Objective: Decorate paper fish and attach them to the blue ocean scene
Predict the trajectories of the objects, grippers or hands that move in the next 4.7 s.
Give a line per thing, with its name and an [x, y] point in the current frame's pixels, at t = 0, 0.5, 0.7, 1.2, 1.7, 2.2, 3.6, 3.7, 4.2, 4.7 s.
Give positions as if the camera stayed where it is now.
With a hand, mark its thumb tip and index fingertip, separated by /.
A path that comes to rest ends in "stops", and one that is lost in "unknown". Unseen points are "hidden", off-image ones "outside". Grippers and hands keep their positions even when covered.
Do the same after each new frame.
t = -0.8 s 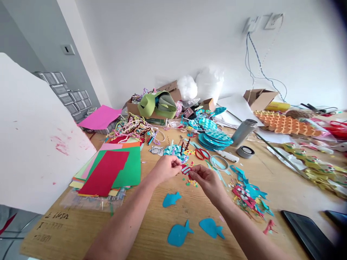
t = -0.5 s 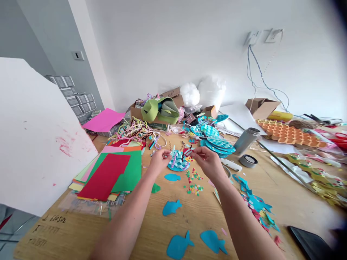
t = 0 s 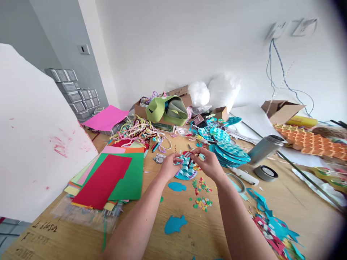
small red paper fish: [188, 154] [190, 155] [188, 158] [179, 160] [175, 162] stops
left hand: [182, 167]/[182, 156] [181, 172]/[183, 164] stops
right hand: [191, 155]/[191, 156] [193, 155]/[193, 157] [191, 158]/[192, 159] [187, 158]/[184, 160] [185, 160]/[184, 162] [184, 162]/[183, 164] [183, 162]/[183, 165] [183, 162]/[183, 165] [181, 160]/[183, 163] [188, 154]/[188, 155]

